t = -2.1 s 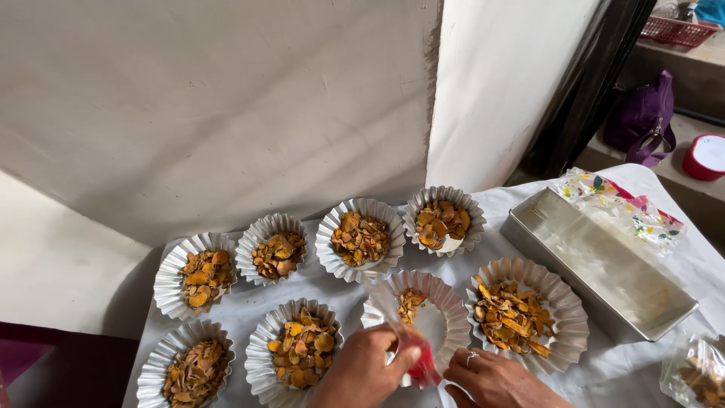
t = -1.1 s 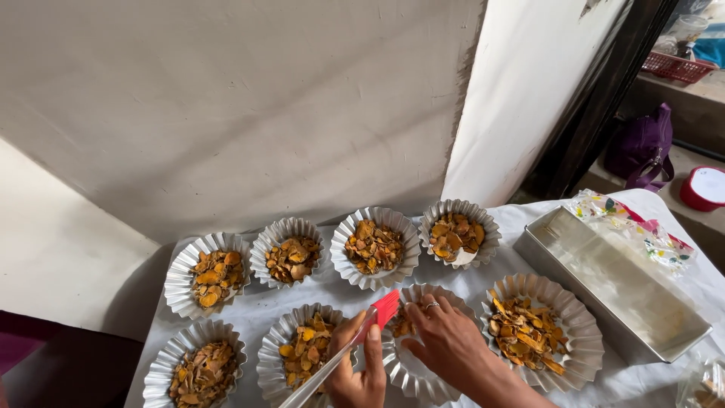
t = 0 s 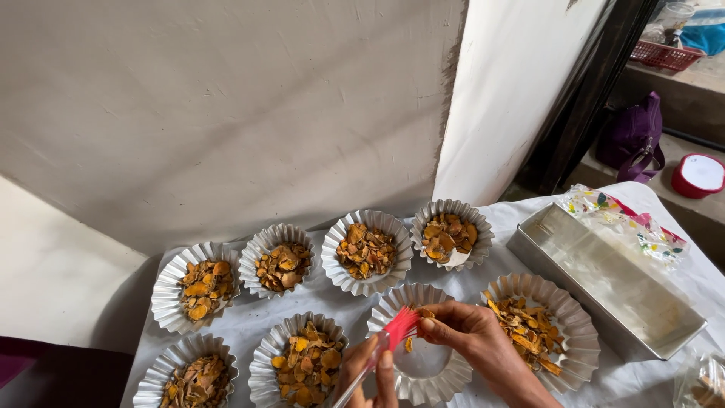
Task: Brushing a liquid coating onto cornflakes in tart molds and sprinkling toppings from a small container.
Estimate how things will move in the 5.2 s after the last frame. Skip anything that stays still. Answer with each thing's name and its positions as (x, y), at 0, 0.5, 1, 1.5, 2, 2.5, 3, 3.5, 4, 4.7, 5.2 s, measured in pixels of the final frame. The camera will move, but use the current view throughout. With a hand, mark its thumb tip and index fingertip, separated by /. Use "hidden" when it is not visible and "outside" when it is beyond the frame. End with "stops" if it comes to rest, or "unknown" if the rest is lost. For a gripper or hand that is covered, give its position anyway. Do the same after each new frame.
red silicone brush with clear handle: (372, 363) (366, 367) (389, 366) (357, 363) (339, 359) (337, 361) (340, 359) (355, 361) (395, 365) (412, 358) (345, 357)
left hand: (386, 359)/(374, 341) (389, 348)/(381, 333) (416, 346)/(407, 327) (382, 342)/(374, 326) (369, 340)/(356, 323) (363, 344)/(349, 328) (367, 344)/(354, 329) (381, 350)/(372, 331) (407, 351)/(404, 332) (419, 343)/(417, 323) (366, 336)/(355, 317)
right hand: (423, 325)/(413, 316) (505, 321)/(499, 305) (517, 320)/(513, 304) (417, 336)/(417, 304) (397, 344)/(398, 321) (396, 349)/(387, 328) (414, 343)/(409, 343) (422, 314)/(416, 314) (526, 319)/(514, 307) (506, 311)/(496, 306) (412, 341)/(410, 309)

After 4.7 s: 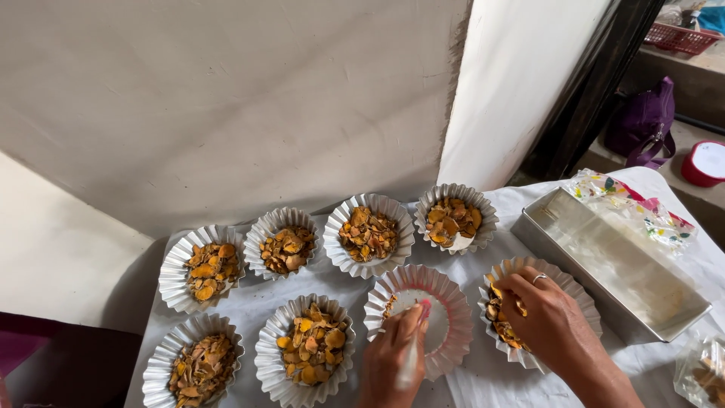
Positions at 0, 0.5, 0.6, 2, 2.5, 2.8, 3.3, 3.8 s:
red silicone brush with clear handle: (415, 341) (348, 338) (352, 336) (349, 344) (352, 343) (350, 348) (350, 346) (358, 341)
left hand: (421, 326)/(420, 306) (369, 319)/(358, 300) (372, 319)/(363, 299) (372, 320)/(362, 303) (375, 319)/(365, 304) (375, 332)/(363, 313) (377, 327)/(367, 307) (378, 327)/(366, 308)
right hand: (508, 297)/(499, 291) (414, 325)/(413, 294) (405, 332)/(400, 299) (403, 338)/(386, 327) (399, 335)/(396, 332) (404, 315)/(403, 314) (486, 307)/(481, 306) (525, 296)/(522, 288)

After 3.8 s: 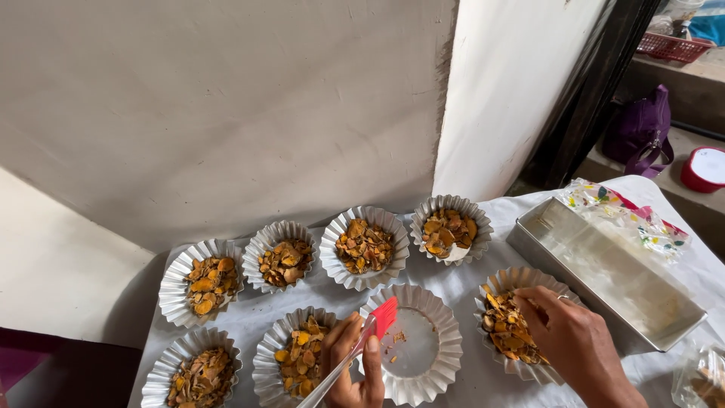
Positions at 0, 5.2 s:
red silicone brush with clear handle: (352, 354) (280, 330)

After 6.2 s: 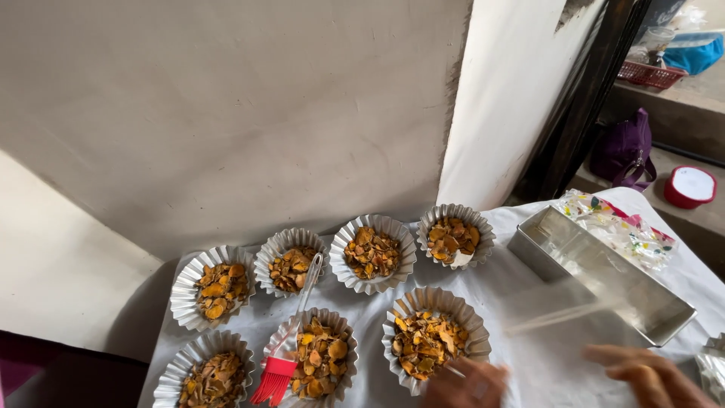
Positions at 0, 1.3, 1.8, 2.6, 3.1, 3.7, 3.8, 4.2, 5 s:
small clear plastic pouch: (561, 329) (479, 331) (487, 304) (453, 302) (466, 308) (465, 316) stops
left hand: (470, 355)/(470, 356) (472, 367)/(477, 352) (454, 366)/(432, 347) (403, 360)/(411, 314) (409, 341)/(419, 319) (423, 327)/(420, 307) (427, 327)/(423, 310) (438, 330)/(422, 294) (430, 322)/(430, 302)
right hand: (635, 361)/(599, 375) (467, 361)/(473, 313) (462, 319)/(496, 270) (437, 331)/(450, 266) (453, 339)/(461, 272) (453, 356)/(456, 280) (449, 357)/(456, 281) (443, 350)/(459, 287) (434, 352)/(460, 284)

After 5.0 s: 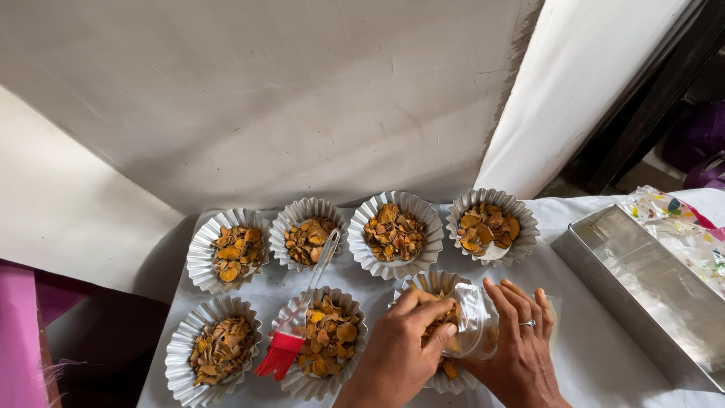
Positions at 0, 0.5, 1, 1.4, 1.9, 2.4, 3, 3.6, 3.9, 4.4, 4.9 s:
small clear plastic pouch: (485, 322) (491, 324) (523, 315) (503, 318) (504, 319) (498, 324) (501, 325) (520, 331) (514, 332) (506, 328) (499, 320)
left hand: (449, 326)/(453, 304) (441, 323)/(462, 292) (450, 356)/(448, 307) (466, 339)/(462, 326) (446, 327)/(455, 313) (479, 333)/(475, 300) (468, 335)/(484, 300) (420, 353)/(432, 300) (447, 361)/(438, 314) (424, 343)/(436, 310) (441, 315)/(439, 306)
right hand: (449, 350)/(489, 286) (451, 363)/(508, 288) (486, 346)/(541, 280) (481, 347)/(518, 279) (470, 355)/(516, 284) (458, 357)/(511, 289) (463, 351)/(512, 289) (484, 355)/(537, 294) (479, 353)/(525, 296) (467, 380)/(522, 288) (465, 364)/(513, 282)

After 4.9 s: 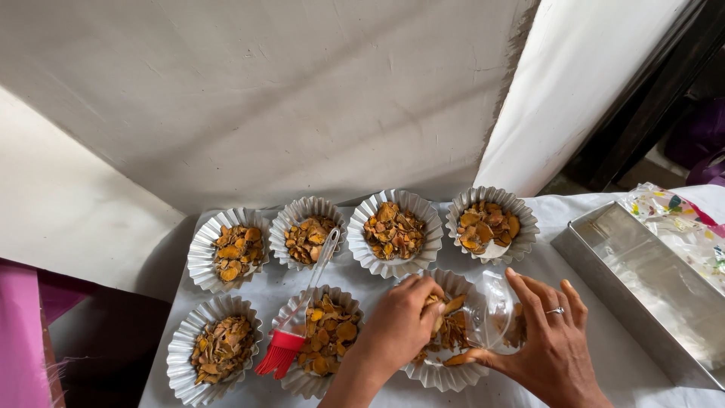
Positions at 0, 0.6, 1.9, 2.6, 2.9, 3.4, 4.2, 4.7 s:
small clear plastic pouch: (498, 314) (490, 319) (520, 321) (499, 314) (497, 316) (492, 324) (495, 329) (500, 334)
left hand: (440, 309)/(439, 300) (471, 311)/(463, 279) (476, 346)/(449, 303) (440, 319)/(435, 299) (440, 319)/(435, 299) (464, 331)/(444, 326) (462, 321)/(462, 312) (499, 379)/(499, 321)
right hand: (465, 358)/(512, 276) (453, 358)/(501, 286) (469, 361)/(545, 289) (462, 352)/(513, 283) (458, 351)/(508, 284) (451, 355)/(500, 292) (454, 366)/(509, 291) (471, 369)/(524, 292)

